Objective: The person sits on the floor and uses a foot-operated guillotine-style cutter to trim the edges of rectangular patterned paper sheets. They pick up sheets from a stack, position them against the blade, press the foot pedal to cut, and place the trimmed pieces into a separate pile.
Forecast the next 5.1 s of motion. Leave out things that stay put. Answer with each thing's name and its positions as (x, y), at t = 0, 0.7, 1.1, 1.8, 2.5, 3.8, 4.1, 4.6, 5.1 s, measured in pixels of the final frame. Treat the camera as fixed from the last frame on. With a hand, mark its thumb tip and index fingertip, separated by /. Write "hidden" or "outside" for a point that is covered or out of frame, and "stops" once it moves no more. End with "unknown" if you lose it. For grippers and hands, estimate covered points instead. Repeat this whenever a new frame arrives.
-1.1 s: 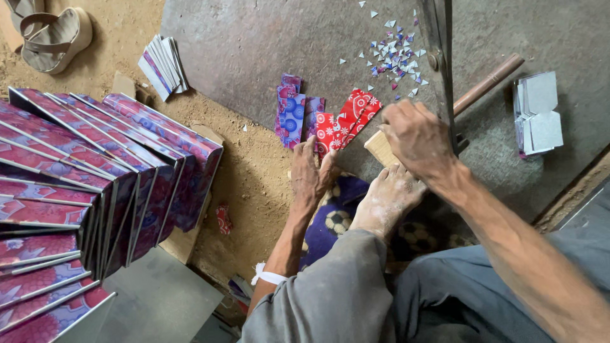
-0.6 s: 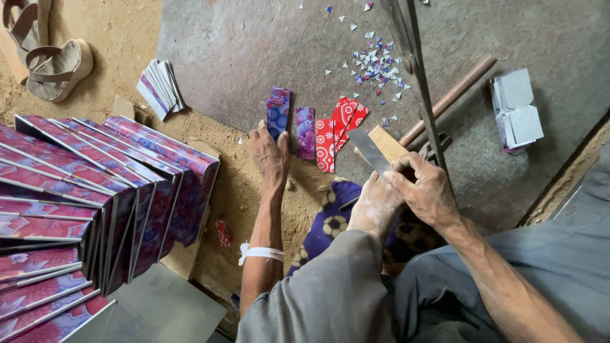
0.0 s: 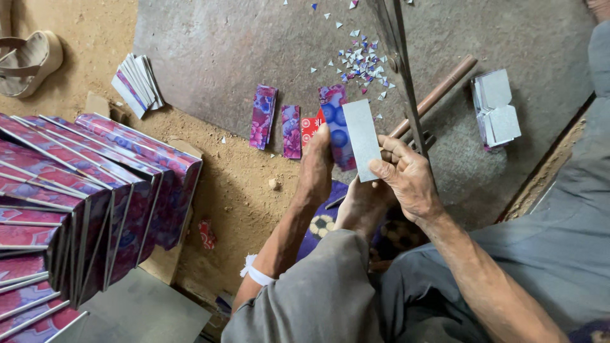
plain grey rectangular strip: (362, 139) (369, 140) (375, 133) (376, 144) (358, 157) (366, 160) (401, 150) (430, 164) outside
blue and purple patterned strip: (338, 135) (359, 156) (366, 155) (373, 164) hidden hidden hidden hidden hidden
purple floral strip: (332, 99) (377, 113) (377, 108) (270, 123) stops
left hand: (327, 128)/(341, 131) (351, 152)/(364, 145) (359, 153)/(363, 148) (264, 130)/(245, 121) (348, 143)/(340, 116) (355, 145)/(354, 114) (373, 142)/(371, 117) (413, 161)/(414, 158) outside
right hand: (373, 164)/(370, 137) (379, 162)/(379, 146) (387, 153)/(388, 136) (388, 153)/(381, 146) (374, 178)/(362, 164) (376, 211)/(377, 175) (416, 185)/(417, 158) (459, 191)/(465, 156) (426, 186)/(427, 167)

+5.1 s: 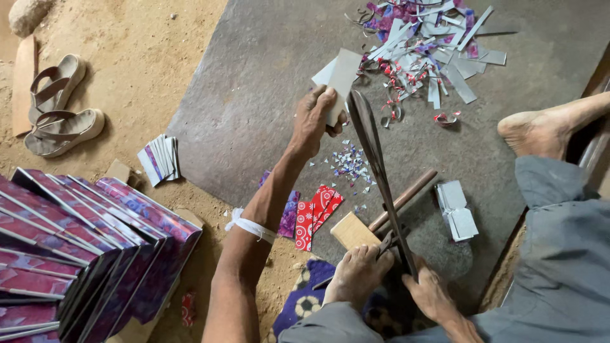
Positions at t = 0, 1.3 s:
plain grey rectangular strip: (341, 84) (368, 133)
left hand: (333, 91)/(344, 98) (356, 136)/(364, 146)
right hand: (406, 276)/(406, 257) (412, 290)/(406, 262)

